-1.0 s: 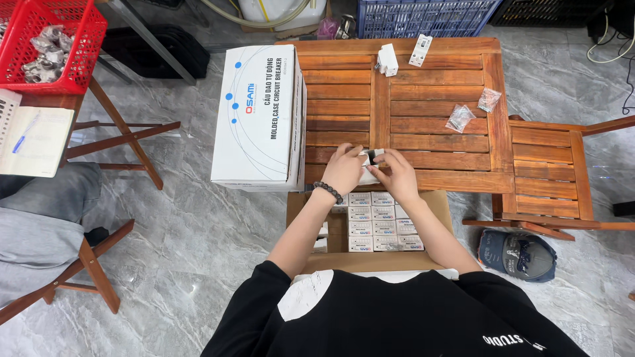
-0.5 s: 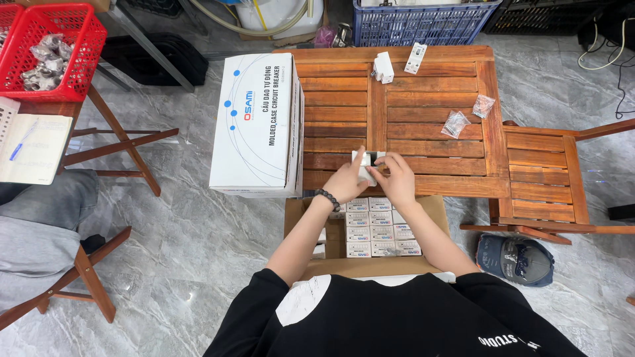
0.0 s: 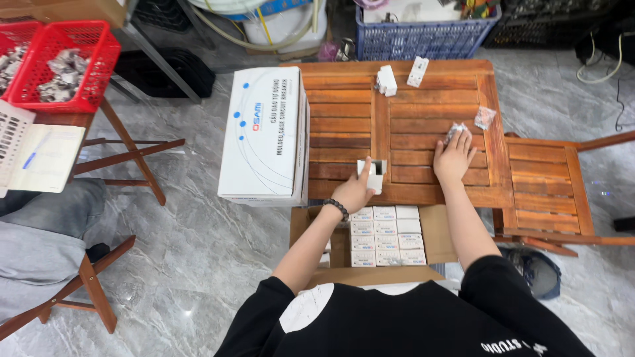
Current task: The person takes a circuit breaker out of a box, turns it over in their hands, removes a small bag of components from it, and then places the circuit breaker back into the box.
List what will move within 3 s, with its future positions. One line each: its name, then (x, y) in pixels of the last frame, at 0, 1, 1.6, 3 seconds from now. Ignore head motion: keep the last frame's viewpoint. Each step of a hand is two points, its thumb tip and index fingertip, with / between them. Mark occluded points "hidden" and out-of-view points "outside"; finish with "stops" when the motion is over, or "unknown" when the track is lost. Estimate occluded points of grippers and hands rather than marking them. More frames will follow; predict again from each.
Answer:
small clear bag of screws: (457, 132) (381, 154) (375, 188) (389, 173)
left hand: (375, 191)/(369, 158) (374, 171)/(374, 143) (370, 177)/(372, 174) (379, 185)/(385, 182)
right hand: (439, 141)/(459, 129) (395, 156)/(392, 153) (386, 181)/(377, 166) (390, 172)/(382, 173)

